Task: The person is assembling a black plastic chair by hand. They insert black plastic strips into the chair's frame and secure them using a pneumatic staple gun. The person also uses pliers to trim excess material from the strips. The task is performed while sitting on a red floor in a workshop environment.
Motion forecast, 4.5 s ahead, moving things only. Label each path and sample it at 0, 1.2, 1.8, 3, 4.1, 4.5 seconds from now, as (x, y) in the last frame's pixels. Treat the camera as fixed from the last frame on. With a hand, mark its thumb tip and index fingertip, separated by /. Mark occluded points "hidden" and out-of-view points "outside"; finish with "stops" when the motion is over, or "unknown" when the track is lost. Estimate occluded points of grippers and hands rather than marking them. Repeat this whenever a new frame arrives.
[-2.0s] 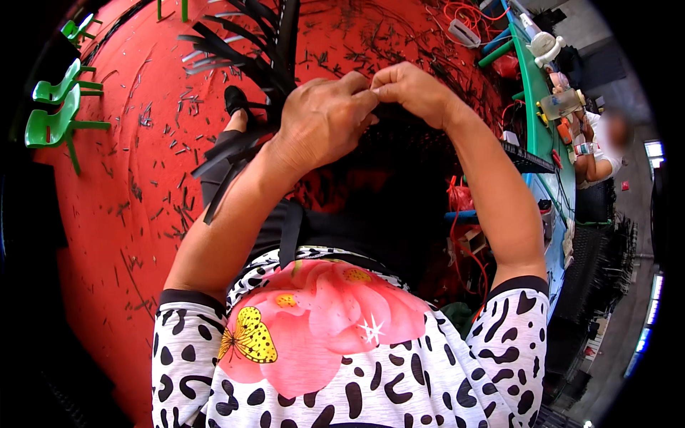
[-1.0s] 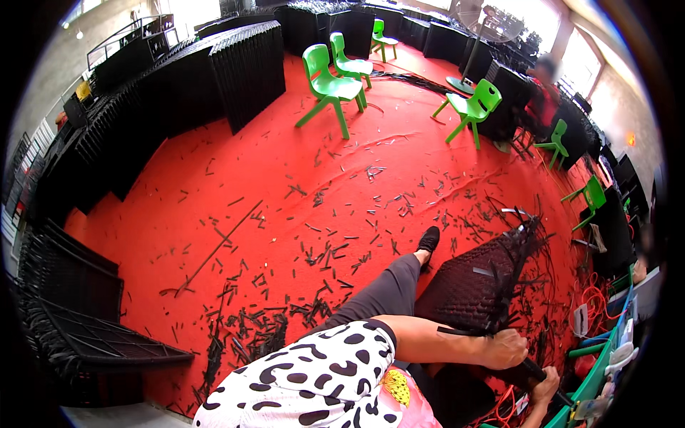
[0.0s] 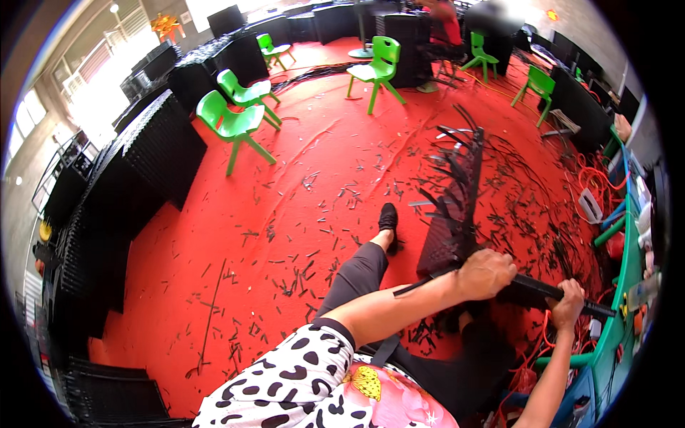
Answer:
right hand: (549, 295)/(561, 292) (551, 297)/(562, 290) (549, 293)/(563, 289) (511, 291)/(520, 269) (510, 289)/(516, 272) (506, 287)/(514, 270)

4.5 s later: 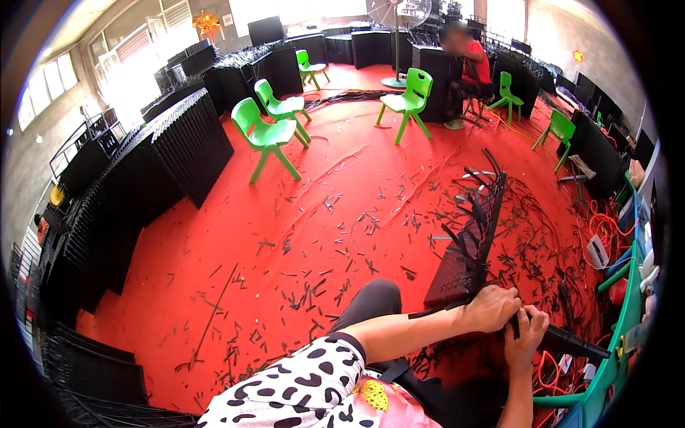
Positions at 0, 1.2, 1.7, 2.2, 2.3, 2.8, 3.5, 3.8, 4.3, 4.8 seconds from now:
black woven chair frame: (482, 297) (509, 321) (505, 317) (496, 322) (497, 322) (495, 325) (496, 321) (507, 326) (494, 325) (488, 322)
gray pneumatic staple gun: hidden hidden hidden (556, 376) (547, 372) (542, 373) (544, 363) (572, 385) hidden hidden
left hand: (511, 314)/(511, 308) (502, 306)/(508, 297) (508, 313)/(514, 303) (504, 316)/(512, 308) (505, 318)/(513, 311) (508, 317)/(512, 316) (508, 316)/(516, 313) (505, 318)/(515, 312) (493, 317)/(503, 312) (490, 313)/(502, 305)
right hand: (512, 324)/(521, 309) outside unknown

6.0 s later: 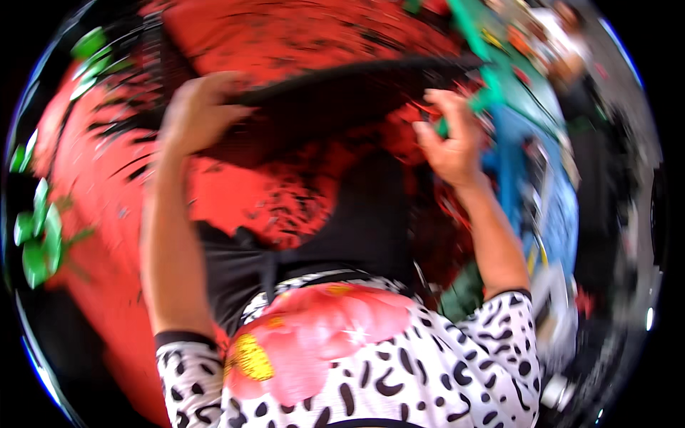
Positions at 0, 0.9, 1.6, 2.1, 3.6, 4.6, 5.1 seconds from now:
black woven chair frame: (284, 112) (298, 110) (281, 119) (281, 126) (266, 117) stops
yellow-handled pliers: (537, 250) (546, 273) (346, 90) (293, 91) (317, 34) (313, 20) (311, 15)
left hand: (242, 112)/(240, 84) (239, 95)/(241, 62) (246, 85)/(253, 74) (252, 86)/(258, 81) (172, 229)/(172, 230) (205, 323)/(205, 318) (209, 325)/(209, 320)
right hand: (423, 125)/(432, 95) (536, 257)/(546, 250) (355, 101)/(354, 72) (308, 96)/(308, 69) (297, 24)/(298, 24) (303, 12)/(306, 12) (302, 12)/(303, 10)

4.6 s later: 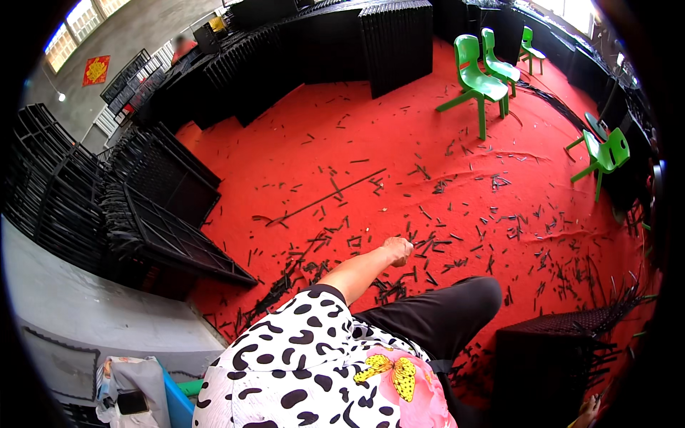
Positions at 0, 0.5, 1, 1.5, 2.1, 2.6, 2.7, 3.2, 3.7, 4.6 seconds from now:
short black plastic strip: hidden hidden hidden hidden hidden hidden hidden hidden (417, 249) (431, 245)
left hand: (401, 256)/(402, 256) (396, 258)/(398, 259) (399, 259)/(400, 259) (401, 260)/(403, 261) (402, 262)/(404, 264) (402, 266)/(404, 268) (403, 266)/(405, 268) (409, 266)/(410, 268) (413, 263)/(413, 264) (421, 249)/(423, 250)

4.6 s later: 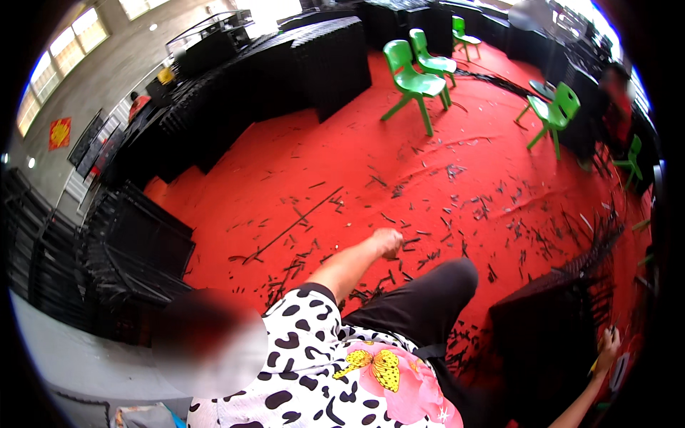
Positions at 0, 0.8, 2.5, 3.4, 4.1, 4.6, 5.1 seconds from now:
black woven chair frame: (546, 326) (552, 350) (554, 352) (535, 349) (546, 364) (535, 368) (534, 375)
short black plastic strip: (398, 244) hidden hidden hidden (585, 362) (577, 370) (578, 375)
left hand: (389, 250)/(391, 250) (560, 367)/(569, 358) (570, 346)/(575, 336) (503, 412)/(517, 411) (547, 381)/(554, 380) (557, 359)/(558, 353) (550, 360)/(553, 350)
right hand: (608, 329)/(607, 328) (609, 344)/(609, 340) unknown

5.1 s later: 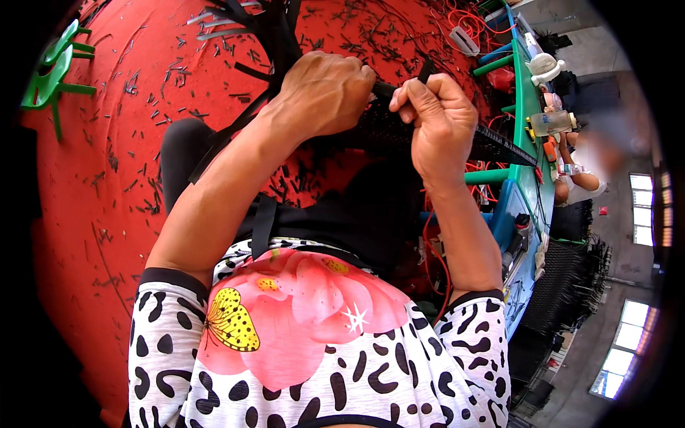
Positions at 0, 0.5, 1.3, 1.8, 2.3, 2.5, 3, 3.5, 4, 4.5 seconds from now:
black woven chair frame: (369, 118) (375, 116) (378, 109) (373, 110) (368, 106) (368, 106) (356, 107) (359, 114) (369, 103) (370, 113)
short black plastic strip: (423, 75) (388, 62) hidden hidden hidden hidden (365, 76) (366, 85) (371, 69) hidden
left hand: (362, 94)/(352, 84) (362, 96)/(355, 82) (353, 85)/(376, 69) (350, 83)/(377, 68) (352, 82)/(380, 68) (352, 81)/(373, 68) (352, 79)/(366, 64) (353, 93)/(353, 76) (361, 101)/(357, 80) (358, 100)/(363, 82)
right hand: (407, 78)/(411, 100) (385, 32)/(392, 43) (358, 55)/(359, 55) (379, 60)/(368, 56) (371, 73)/(357, 66) (371, 78)/(356, 77) (366, 92)/(369, 84) (380, 82)/(382, 76) (365, 79)/(369, 82) (391, 74)/(396, 67)

